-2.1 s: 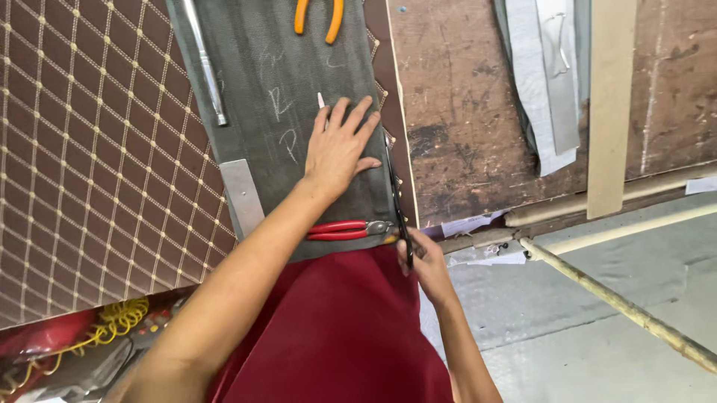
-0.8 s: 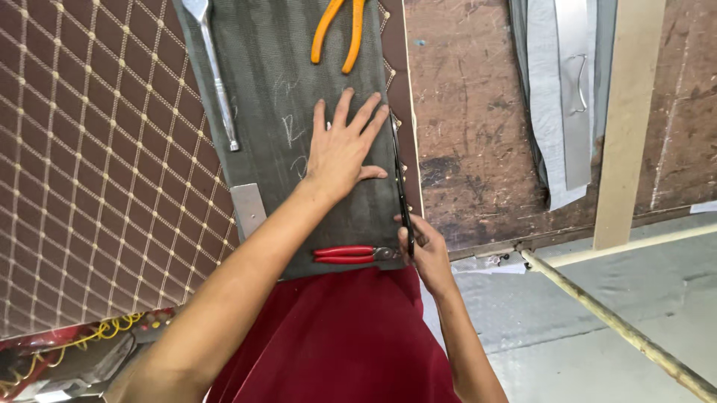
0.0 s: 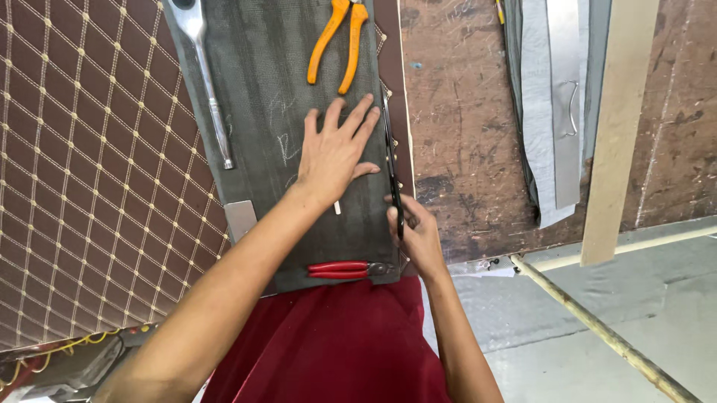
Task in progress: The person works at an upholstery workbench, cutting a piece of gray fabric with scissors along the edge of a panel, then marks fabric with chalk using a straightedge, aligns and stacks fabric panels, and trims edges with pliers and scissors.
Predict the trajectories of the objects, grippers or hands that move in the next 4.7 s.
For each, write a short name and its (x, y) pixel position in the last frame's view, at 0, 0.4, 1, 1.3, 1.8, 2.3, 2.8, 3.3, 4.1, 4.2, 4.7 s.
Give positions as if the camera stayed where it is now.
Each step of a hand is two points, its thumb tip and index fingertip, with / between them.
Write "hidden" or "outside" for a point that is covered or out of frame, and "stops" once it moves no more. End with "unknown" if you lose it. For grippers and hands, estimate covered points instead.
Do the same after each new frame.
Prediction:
black tailor's scissors: (393, 174) (393, 168) (389, 137) (386, 123) (385, 120) (387, 123) (384, 105) (383, 92) (381, 69) (380, 65) (386, 81)
left hand: (375, 172)/(374, 108) (375, 104)/(378, 28) (373, 75)/outside (369, 71)/outside outside outside outside outside outside outside outside
right hand: (389, 213)/(386, 203) (389, 203)/(385, 195) (383, 172)/(381, 165) (380, 159)/(379, 153) (381, 159)/(379, 153) (383, 162)/(381, 154) (379, 142)/(377, 137) (376, 130)/(374, 125) (374, 104)/(372, 102) (373, 103)/(372, 102) (382, 114)/(378, 114)

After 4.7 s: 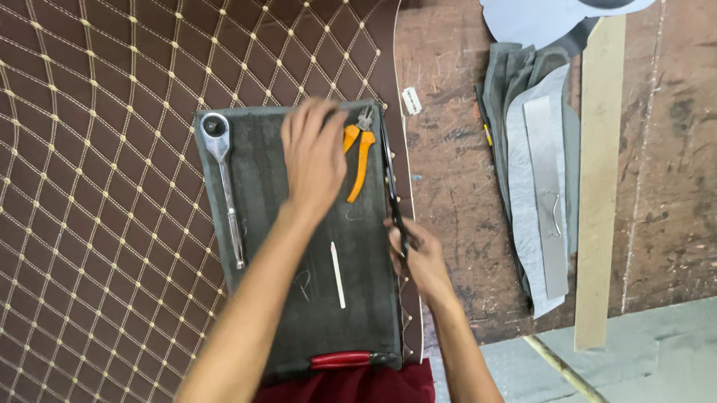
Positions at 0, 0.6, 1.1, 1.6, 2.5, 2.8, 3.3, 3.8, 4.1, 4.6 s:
black tailor's scissors: (393, 199) (459, 163) (464, 130) (475, 114) (456, 86) (454, 87) (447, 87) (437, 86) (423, 87) (399, 85)
left hand: (340, 132)/(342, 114) (362, 165)/(369, 107) (388, 137)/(375, 103) (408, 135)/(385, 102) (400, 134)/(378, 101) (402, 132)/(379, 100) (404, 132)/(375, 100) (349, 127)/(330, 106) (334, 130)/(322, 107) (323, 130)/(309, 107)
right hand: (391, 231)/(385, 225) (498, 185)/(486, 195) (516, 137)/(496, 161) (532, 104)/(511, 138) (513, 96)/(493, 93) (512, 97)/(494, 82) (498, 99)/(487, 87) (486, 97)/(468, 88) (473, 96)/(452, 89) (453, 93)/(436, 87)

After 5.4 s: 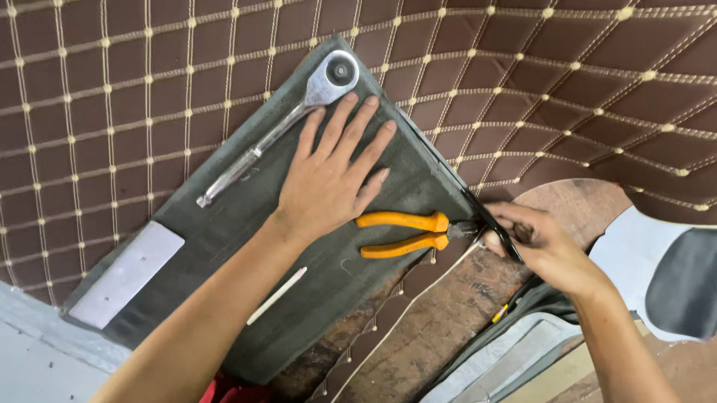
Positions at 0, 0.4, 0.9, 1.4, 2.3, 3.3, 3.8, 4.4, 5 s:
black tailor's scissors: (465, 190) (455, 181) (441, 163) (423, 138) (404, 132) outside outside outside outside
narrow brown quilted leather strip with white backing: (387, 313) (387, 313) (387, 313) (387, 313) (387, 313) (387, 313) (338, 344) outside outside
left hand: (386, 172)/(391, 122) (383, 170)/(380, 111) (381, 168)/(379, 109) (380, 168)/(378, 110) (375, 174)/(372, 116) (344, 269)/(361, 240) (338, 393)/(353, 389) outside outside/(264, 398)
right hand: (487, 243)/(477, 224) (478, 236)/(466, 213) (462, 217)/(454, 198) (446, 195)/(439, 180) (434, 186)/(430, 168) outside outside outside outside

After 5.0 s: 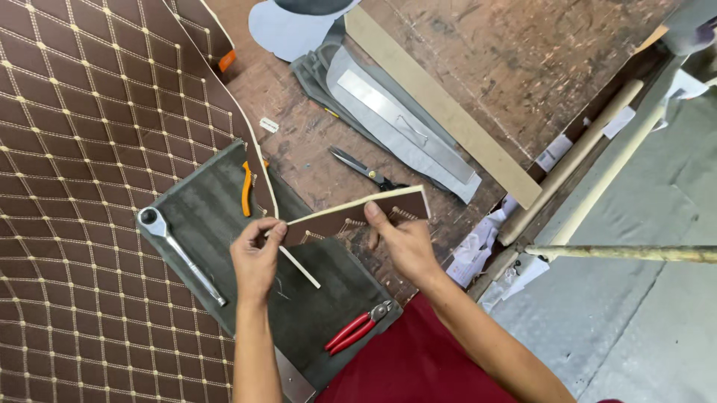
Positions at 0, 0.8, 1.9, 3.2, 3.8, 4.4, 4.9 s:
black tailor's scissors: (374, 177) (374, 177) (351, 193) outside outside outside outside
narrow brown quilted leather strip with white backing: (314, 226) (360, 155) (360, 155) hidden hidden hidden hidden
left hand: (284, 225)/(283, 223) (311, 240)/(300, 220) (221, 379)/(174, 381) outside outside stops
right hand: (369, 207)/(368, 220) (442, 174)/(443, 167) (398, 192)/(402, 166) outside outside outside outside

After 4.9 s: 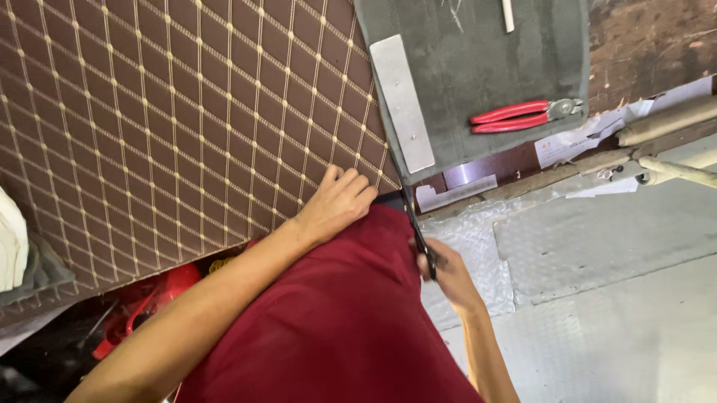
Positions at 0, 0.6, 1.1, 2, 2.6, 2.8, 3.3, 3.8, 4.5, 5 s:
black tailor's scissors: (413, 222) (411, 208) (400, 193) (384, 145) (374, 101) (374, 101) (362, 59) (348, 14) outside outside
left hand: (368, 205)/(370, 196) (368, 203)/(369, 195) (367, 202)/(367, 195) (359, 203)/(360, 196) (355, 205)/(359, 197) (356, 204)/(358, 196) (353, 200)/(359, 194) (352, 199)/(357, 195) (352, 197)/(359, 193) (344, 198)/(355, 194)
right hand: (415, 259)/(410, 245) (416, 250)/(409, 238) (404, 234)/(398, 222) (391, 193)/(391, 193) (382, 156)/(378, 156) (383, 155)/(379, 152) (373, 122)/(369, 125) (361, 87)/(359, 95) (345, 44)/(344, 53) (333, 5)/(336, 23)

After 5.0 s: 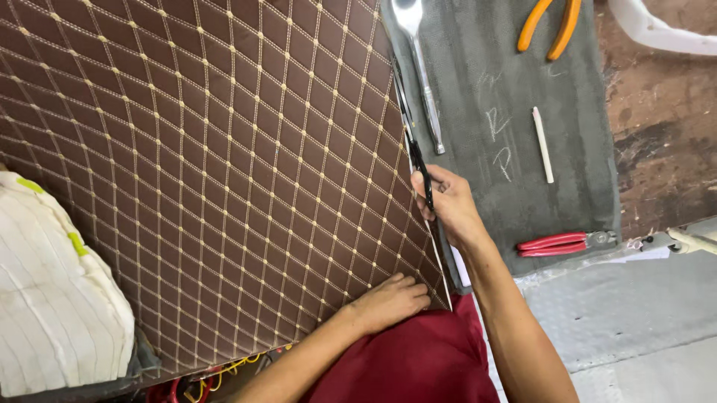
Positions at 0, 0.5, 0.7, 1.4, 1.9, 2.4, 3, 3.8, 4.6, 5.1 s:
black tailor's scissors: (411, 139) (406, 123) (405, 117) (400, 95) (402, 113) (499, 272) outside outside stops
white chalk pencil: (542, 144) (542, 144) (542, 144) (542, 144) (542, 144) (542, 144) (542, 144) (530, 123) hidden hidden
short flat metal plate: (459, 265) (459, 265) (459, 265) (459, 265) (459, 265) (459, 265) (459, 265) (477, 229) (325, 232) (321, 238)
red-handled pliers: (561, 243) (561, 243) (561, 243) (561, 243) (561, 243) (561, 243) (561, 243) (561, 243) (556, 243) (626, 138)
chrome ratchet wrench: (422, 69) (422, 69) (422, 69) (422, 69) (422, 69) (422, 69) (422, 69) (422, 69) (422, 69) (387, 61)
left hand: (409, 310)/(418, 306) (413, 309)/(420, 306) (411, 308)/(420, 305) (412, 308)/(421, 305) (412, 308)/(416, 303) (396, 263)/(399, 252) (458, 234)/(431, 214) (472, 211)/(436, 198) (317, 198)/(294, 183) (430, 96)/(409, 89)
right hand: (413, 177)/(411, 182) (406, 155)/(403, 162) (403, 155)/(402, 159) (396, 126)/(394, 135) (399, 142)/(397, 147) (500, 277)/(484, 257) outside (532, 129)/(548, 113) (569, 265)/(574, 233) (653, 164)/(666, 135)

